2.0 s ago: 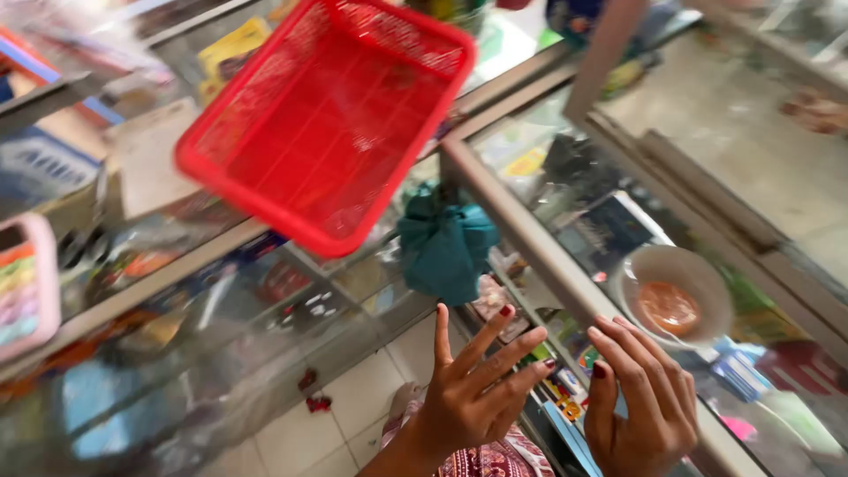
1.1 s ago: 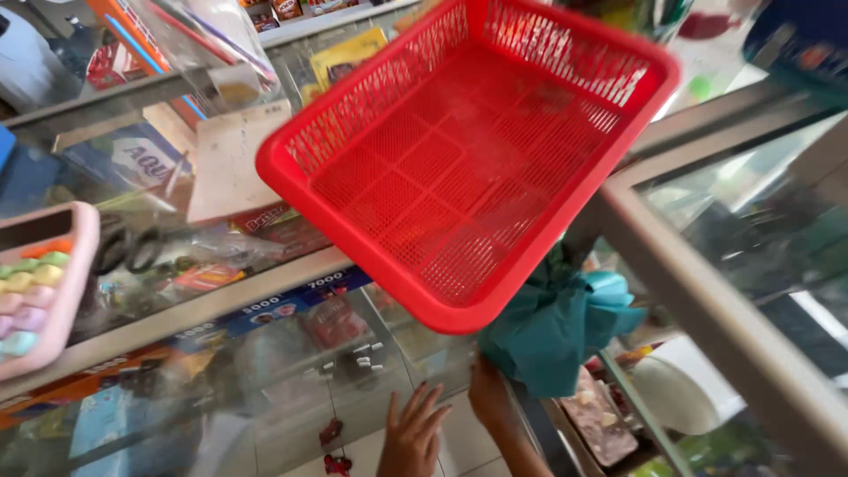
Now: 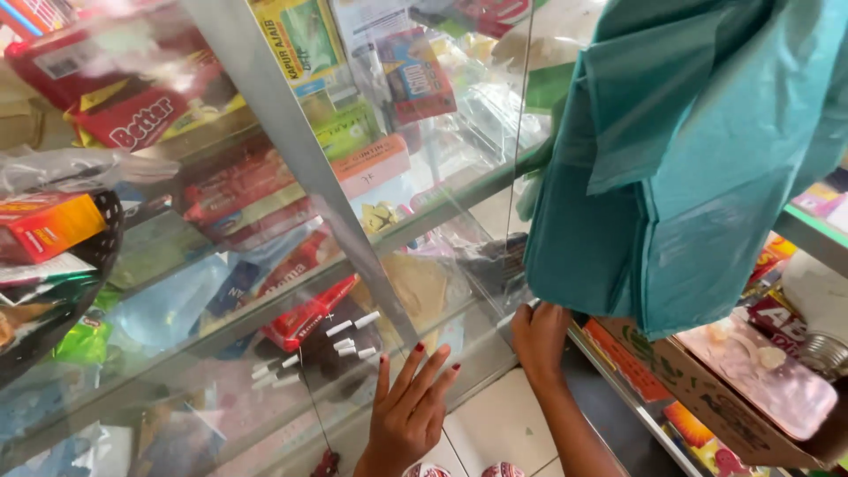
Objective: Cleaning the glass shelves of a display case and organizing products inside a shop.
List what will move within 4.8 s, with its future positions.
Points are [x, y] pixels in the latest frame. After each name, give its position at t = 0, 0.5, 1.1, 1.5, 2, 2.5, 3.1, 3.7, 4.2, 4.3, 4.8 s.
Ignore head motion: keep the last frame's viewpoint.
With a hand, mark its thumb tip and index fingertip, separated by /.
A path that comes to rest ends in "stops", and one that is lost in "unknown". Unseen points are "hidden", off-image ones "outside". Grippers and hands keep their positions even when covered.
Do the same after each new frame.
checkered cleaning cloth: [501, 269] [501, 269] [485, 278] [507, 341] [461, 430] [423, 430] [348, 476] outside outside outside [483, 337]
plain sliding glass door: [265, 252] [255, 259] [215, 322] [103, 435] [127, 468] [172, 433] [191, 385] [255, 357] [323, 305] [320, 299] [315, 294]
left hand: [436, 386]/[451, 363] [430, 397]/[445, 371] [398, 459]/[403, 426] outside outside outside outside outside outside outside outside
right hand: [530, 306]/[539, 288] [493, 328]/[504, 294] [507, 273]/[504, 257] [504, 342]/[524, 347] [475, 423]/[493, 384] [438, 411]/[455, 353] [380, 466]/[387, 393] outside/[284, 448] outside outside/[372, 456] [491, 328]/[508, 283]

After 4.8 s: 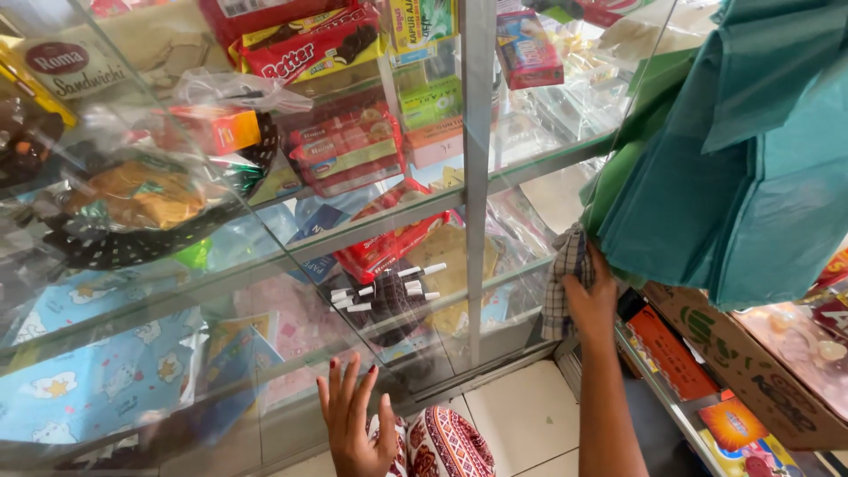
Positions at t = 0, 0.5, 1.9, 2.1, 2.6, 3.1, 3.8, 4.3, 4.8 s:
checkered cleaning cloth: [566, 278] [564, 278] [501, 342] [393, 366] [377, 376] [346, 385] [514, 321] stops
plain sliding glass door: [437, 212] [437, 209] [421, 213] [424, 216] [433, 224] [402, 230] [344, 243] [334, 226] [340, 228]
left hand: [385, 398]/[371, 369] [373, 382]/[354, 355] [364, 356]/[315, 344] [358, 362]/[314, 349] [346, 372]/[306, 365] [303, 386]/[257, 379] [263, 421]/[204, 431] [331, 408]/[288, 402] [355, 384]/[312, 381]
right hand: [569, 277]/[589, 240] [564, 277]/[585, 240] [508, 362]/[525, 321] [416, 392]/[406, 347] [392, 399]/[381, 350] [364, 408]/[345, 364] [515, 323]/[531, 268] [505, 316]/[528, 258] [508, 318]/[531, 261]

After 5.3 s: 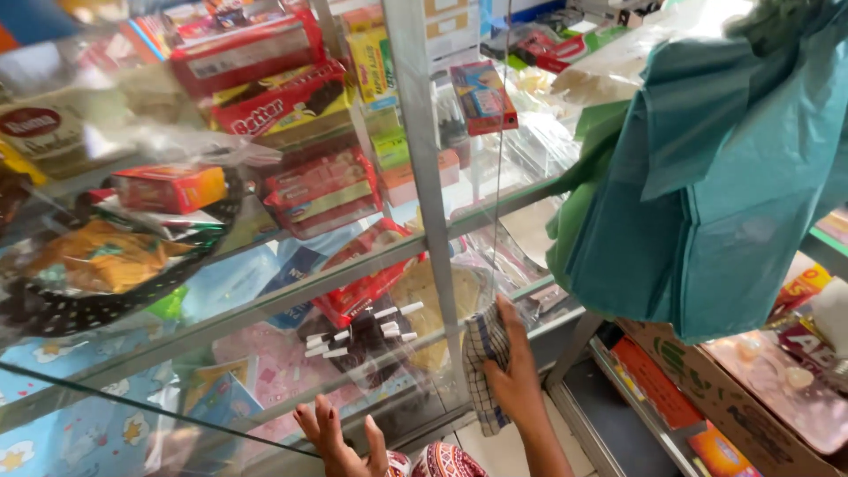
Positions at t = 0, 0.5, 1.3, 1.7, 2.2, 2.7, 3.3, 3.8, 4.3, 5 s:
checkered cleaning cloth: [486, 364] [472, 439] outside outside outside outside [280, 456] [307, 445] [369, 409] [467, 349]
plain sliding glass door: [285, 252] [295, 297] [5, 392] outside [18, 412] outside hidden hidden hidden hidden
left hand: [366, 418]/[328, 408] [307, 462]/[255, 466] outside outside outside outside outside outside outside outside
right hand: [493, 362]/[505, 300] [490, 444]/[479, 403] outside/[234, 427] outside/[251, 422] outside/[235, 433] outside [233, 474]/[204, 463] [266, 462]/[229, 452] [329, 428]/[302, 416] [451, 332]/[440, 330]

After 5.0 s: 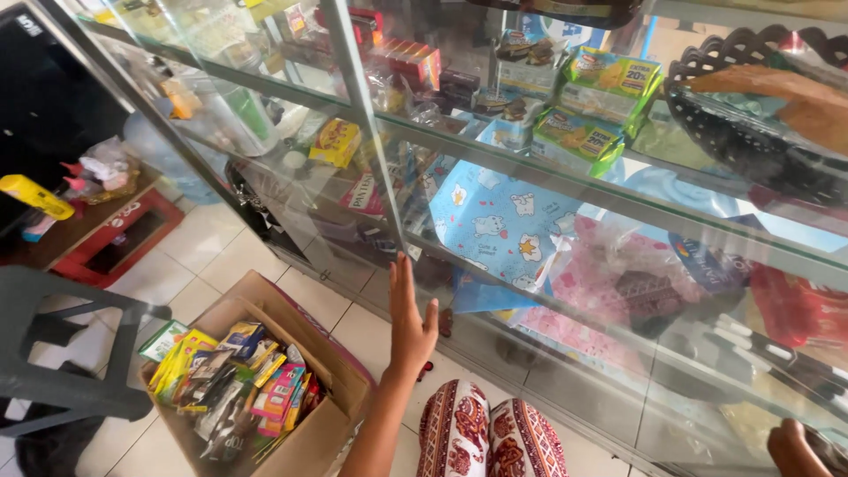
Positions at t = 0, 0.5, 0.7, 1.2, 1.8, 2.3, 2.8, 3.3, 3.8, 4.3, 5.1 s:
checkered cleaning cloth: [832, 457] [696, 403] [638, 380] [485, 319] [485, 282] [509, 300] [542, 312] [454, 317] [296, 265] [258, 239] [264, 198]
sliding glass door with round lock: [338, 152] [379, 153] [382, 161] [390, 168] [408, 168] [409, 162] [430, 169] [459, 174] [443, 178] stops
left hand: [433, 297]/[404, 258] [428, 302]/[398, 264] [421, 306]/[393, 265] [372, 311]/[346, 267] [386, 277]/[372, 225] [427, 268]/[393, 229] [451, 284]/[420, 241] [428, 303]/[424, 273] [290, 264]/[265, 263] [269, 282]/[247, 279] [271, 274]/[247, 267]

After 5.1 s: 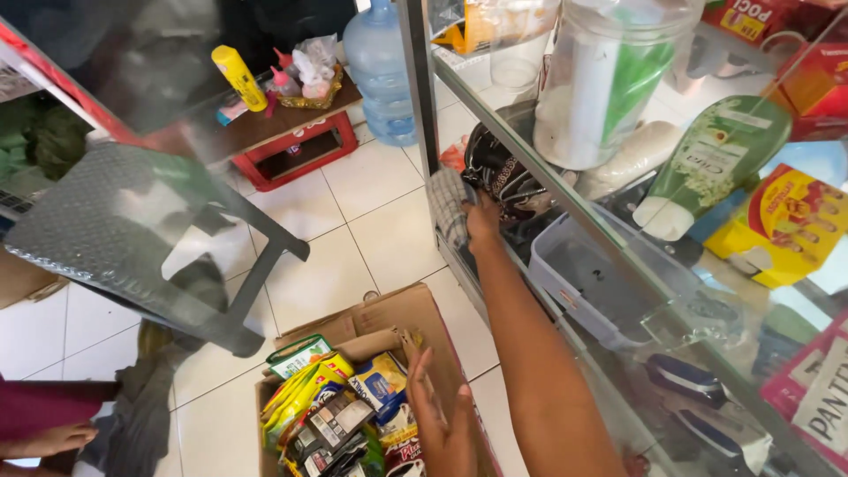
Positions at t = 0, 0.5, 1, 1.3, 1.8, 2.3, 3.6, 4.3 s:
checkered cleaning cloth: [450, 205] [450, 346] outside [535, 474] outside outside [733, 424] [592, 430]
left hand: [463, 389]/[426, 353] [444, 383]/[413, 351] [506, 318]/[505, 301] [544, 283]/[542, 273] [569, 274]/[537, 263] [532, 284]/[527, 262] [697, 255]/[752, 172] [689, 227]/[767, 150]
right hand: [462, 204]/[465, 189] [461, 346]/[451, 311] outside/[548, 473] outside/[555, 463] outside/[532, 471] outside/[523, 469] outside/[800, 420] [612, 472]/[614, 418]

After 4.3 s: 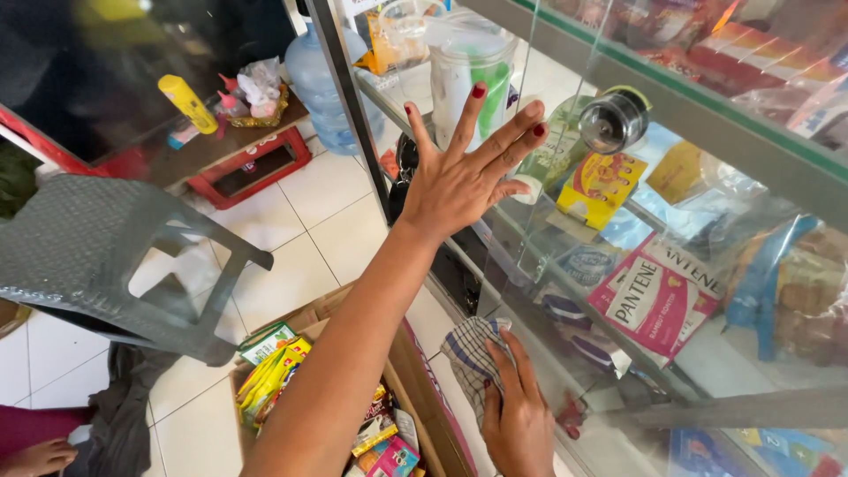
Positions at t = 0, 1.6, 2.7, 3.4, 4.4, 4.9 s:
checkered cleaning cloth: [477, 355] [437, 281] [453, 284] [500, 358] [500, 372] hidden
left hand: [527, 188]/[546, 125] [411, 294]/[401, 274] [426, 316]/[424, 297] [470, 265]/[460, 242] [428, 252]/[413, 235] [432, 225]/[390, 201]
right hand: [493, 386]/[492, 343] [440, 292]/[446, 281] [449, 295]/[468, 281] [517, 383]/[513, 329] [528, 397]/[525, 348] unknown

